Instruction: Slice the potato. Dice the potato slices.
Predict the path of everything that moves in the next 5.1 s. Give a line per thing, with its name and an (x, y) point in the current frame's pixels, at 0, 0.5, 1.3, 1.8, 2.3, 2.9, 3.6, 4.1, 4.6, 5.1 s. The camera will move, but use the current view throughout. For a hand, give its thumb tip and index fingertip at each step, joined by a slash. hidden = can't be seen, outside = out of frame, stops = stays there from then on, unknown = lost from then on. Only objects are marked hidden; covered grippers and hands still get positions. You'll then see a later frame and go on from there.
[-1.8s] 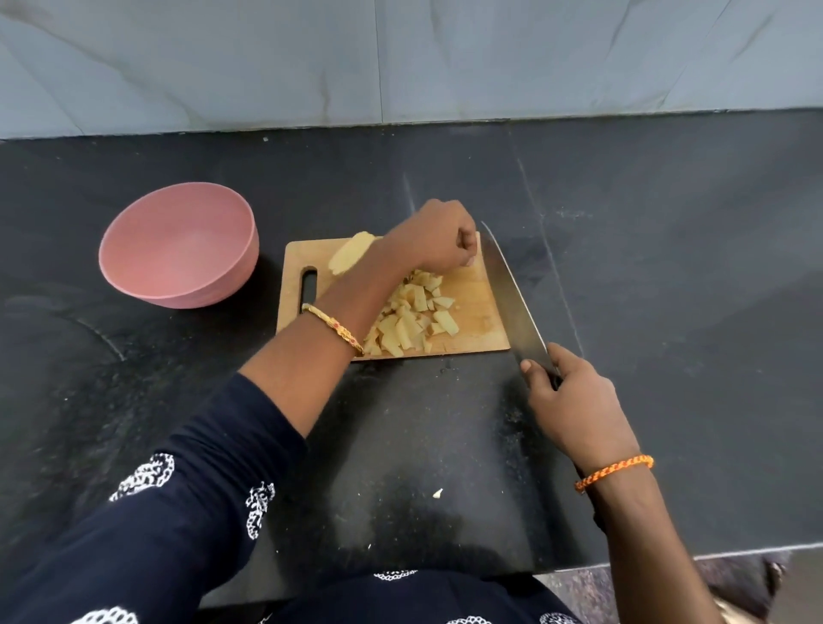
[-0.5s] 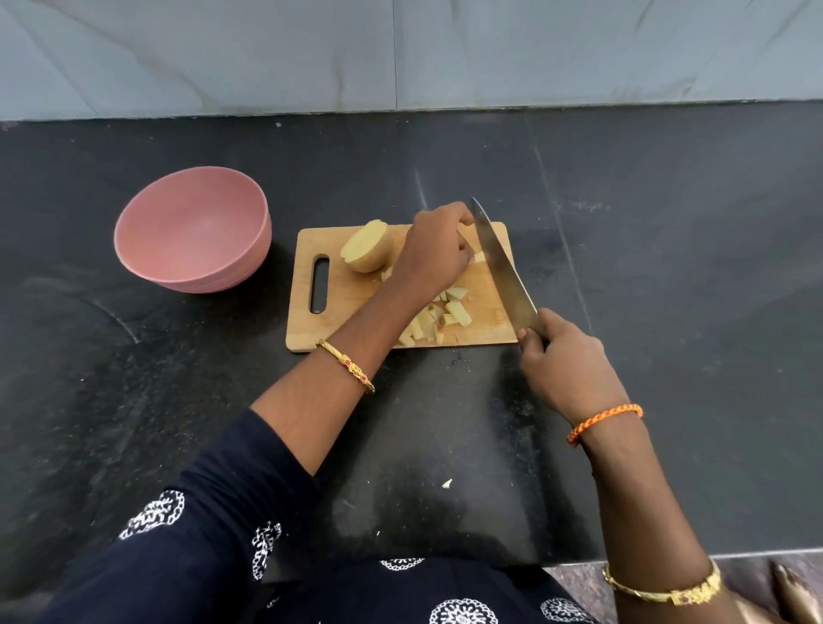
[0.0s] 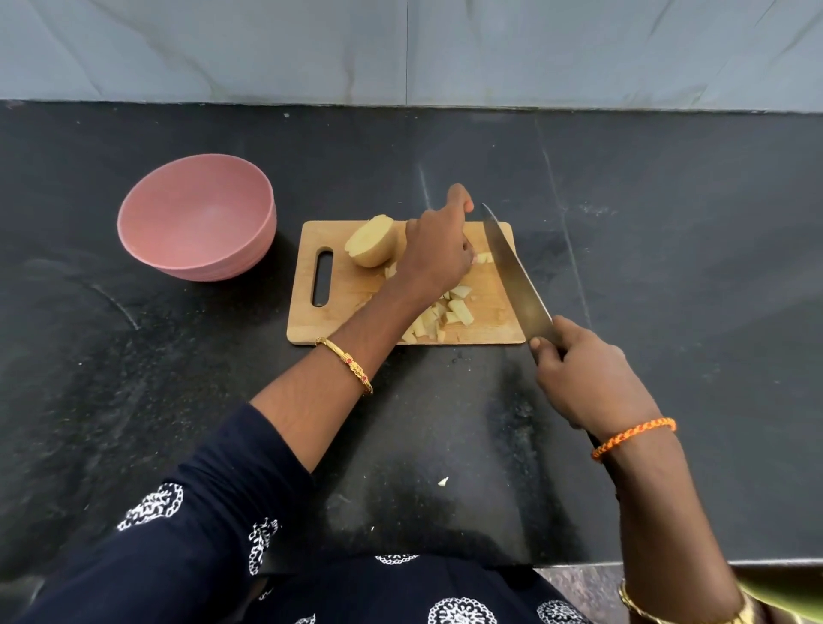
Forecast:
left hand: (472, 251)/(471, 210) (467, 241)/(464, 202) (389, 225)/(379, 206) (367, 246)/(348, 208) (332, 235)/(307, 206) (337, 236)/(320, 203) (386, 248)/(374, 205) (471, 292)/(505, 219) (464, 277)/(499, 246) (506, 305)/(519, 244)
right hand: (535, 336)/(533, 353) (531, 348)/(527, 353) (520, 351)/(517, 354) (497, 362)/(498, 364) (443, 362)/(446, 339) (433, 337)/(431, 317) (497, 335)/(494, 357) (520, 337)/(510, 345) (511, 345)/(502, 352) (533, 317)/(524, 329)

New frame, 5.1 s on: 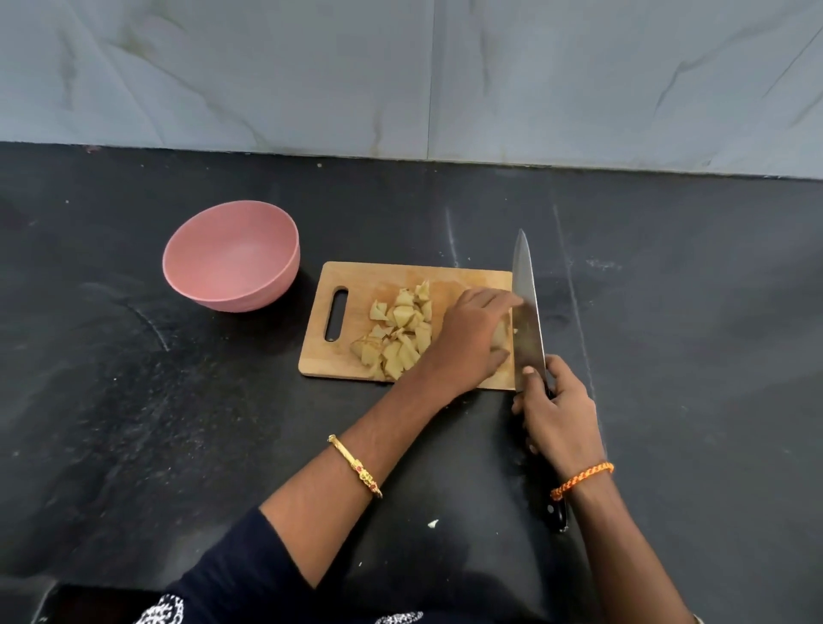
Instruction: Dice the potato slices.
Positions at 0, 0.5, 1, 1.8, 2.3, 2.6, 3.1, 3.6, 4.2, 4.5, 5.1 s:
left hand: (504, 352)/(519, 295) (472, 307)/(463, 269) (408, 335)/(376, 289) (384, 299)/(367, 283) (350, 253)/(382, 245) (325, 255)/(360, 245) (406, 258)/(415, 263) (487, 344)/(482, 293) (467, 341)/(457, 279) (464, 345)/(462, 282) (471, 340)/(481, 290)
right hand: (529, 365)/(519, 376) (528, 367)/(515, 378) (445, 400)/(444, 376) (408, 371)/(402, 347) (447, 362)/(439, 336) (444, 373)/(441, 338) (442, 344)/(441, 313) (516, 367)/(499, 355) (502, 354)/(500, 389) (502, 346)/(497, 386) (528, 353)/(533, 395)

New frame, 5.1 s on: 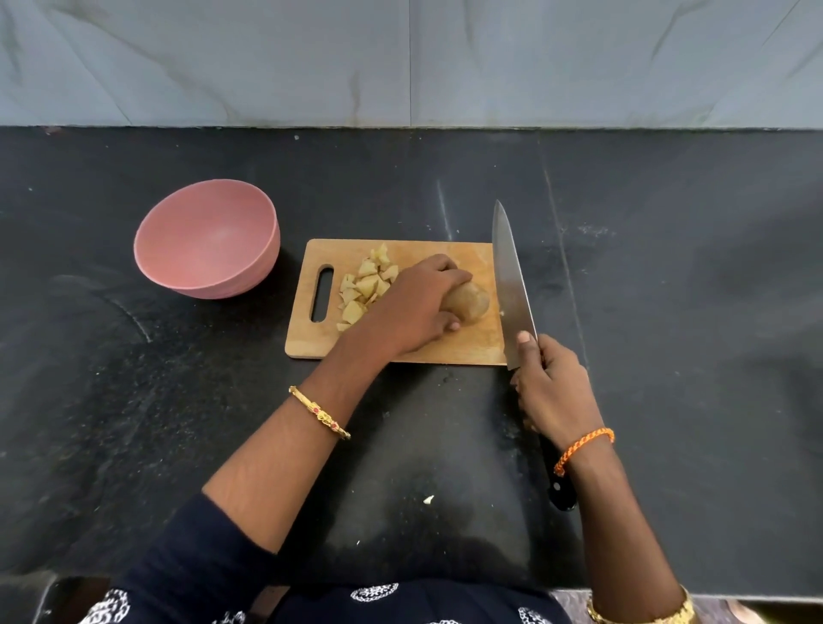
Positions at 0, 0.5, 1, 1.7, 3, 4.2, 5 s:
left hand: (462, 316)/(472, 264) (463, 315)/(466, 263) (461, 316)/(459, 264) stops
right hand: (522, 327)/(527, 370) (510, 322)/(511, 353) (514, 362)/(517, 393) (494, 343)/(494, 357) (505, 322)/(500, 346) (511, 331)/(511, 362) (503, 324)/(499, 339)

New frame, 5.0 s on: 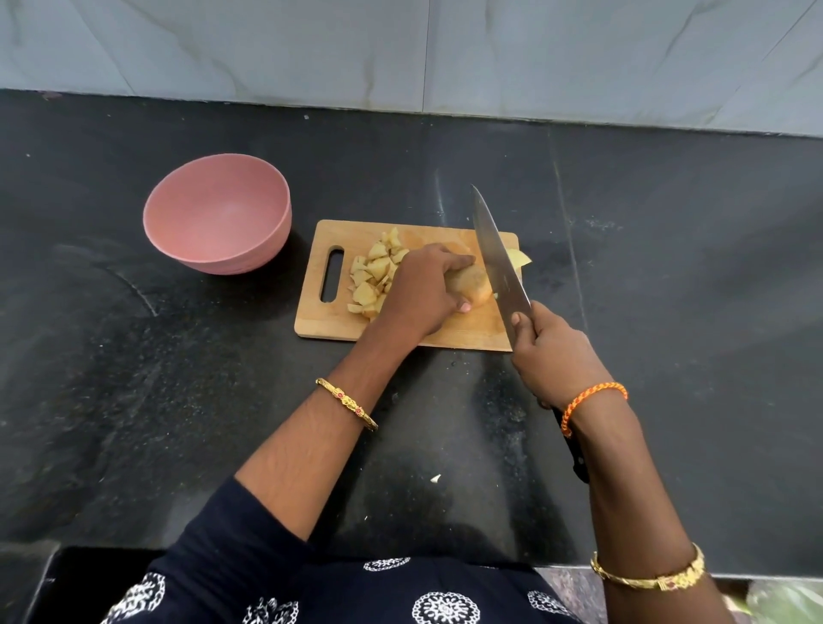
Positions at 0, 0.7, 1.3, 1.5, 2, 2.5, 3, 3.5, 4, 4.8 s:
left hand: (470, 303)/(469, 251) (464, 308)/(465, 254) (466, 303)/(465, 252) (465, 305)/(464, 252) (466, 305)/(462, 254) (467, 307)/(459, 254) (467, 305)/(461, 253) (467, 307)/(455, 253) stops
right hand: (515, 310)/(509, 325) (518, 324)/(518, 352) (505, 314)/(499, 329) (501, 318)/(499, 331) (496, 366)/(495, 378) (504, 323)/(497, 343) (493, 326)/(494, 335) (512, 350)/(511, 377) (507, 334)/(502, 358) (502, 378)/(497, 398)

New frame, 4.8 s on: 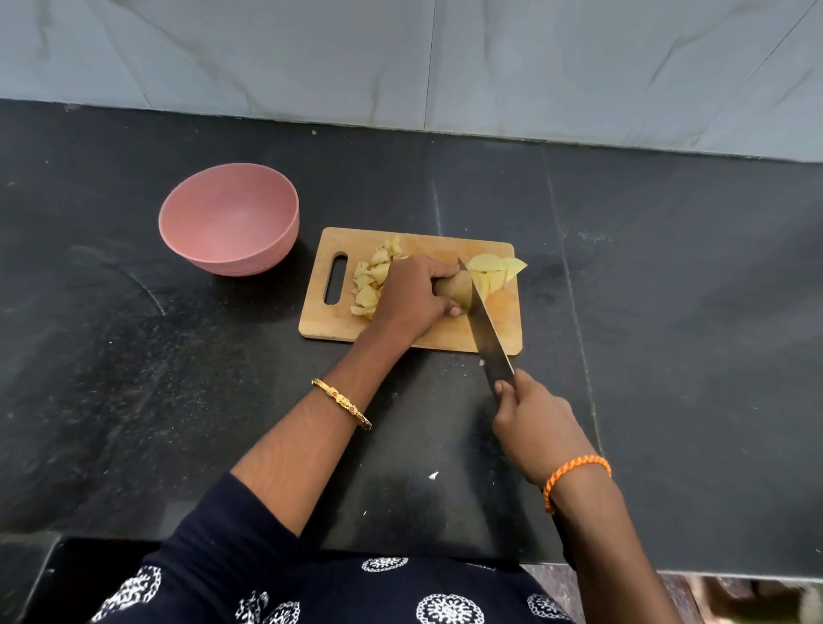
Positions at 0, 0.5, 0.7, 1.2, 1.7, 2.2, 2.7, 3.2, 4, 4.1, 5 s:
right hand: (498, 377)/(494, 396) (497, 341)/(496, 361) (489, 339)/(492, 352) (506, 390)/(508, 414) (486, 337)/(487, 351) (494, 382)/(494, 397) (490, 341)/(491, 354) (485, 352)/(487, 351) (512, 388)/(514, 414) (504, 362)/(505, 386) (482, 331)/(486, 342)

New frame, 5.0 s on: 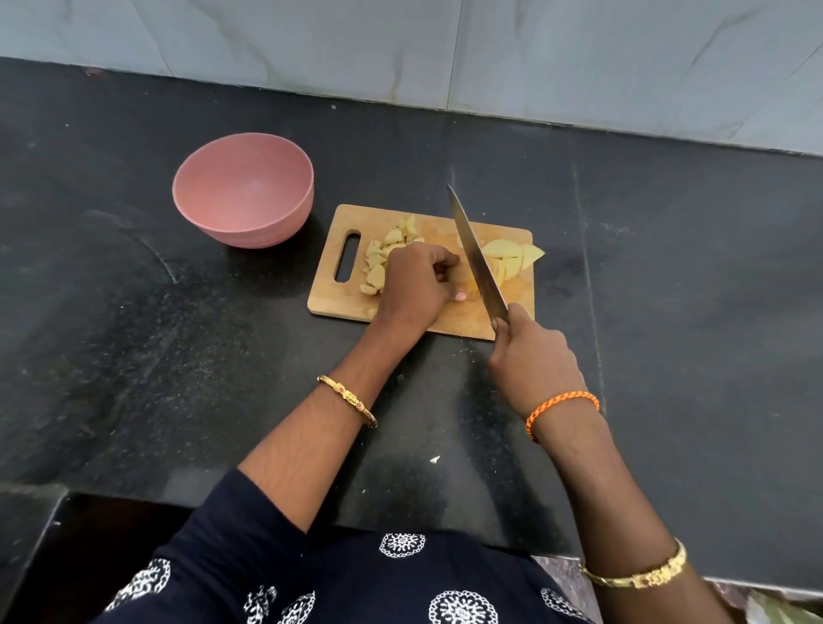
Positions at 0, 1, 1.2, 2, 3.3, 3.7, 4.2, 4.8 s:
left hand: (464, 291)/(453, 252) (464, 294)/(453, 255) (464, 294)/(452, 258) (459, 285)/(439, 255) (467, 281)/(453, 243) (463, 273)/(449, 239) (460, 266)/(438, 232) (457, 260)/(433, 231)
right hand: (494, 318)/(497, 329) (501, 328)/(504, 347) (497, 321)/(496, 337) (503, 323)/(506, 337) (534, 327)/(533, 349) (530, 321)/(532, 347) (530, 339)/(533, 366) (488, 321)/(492, 326)

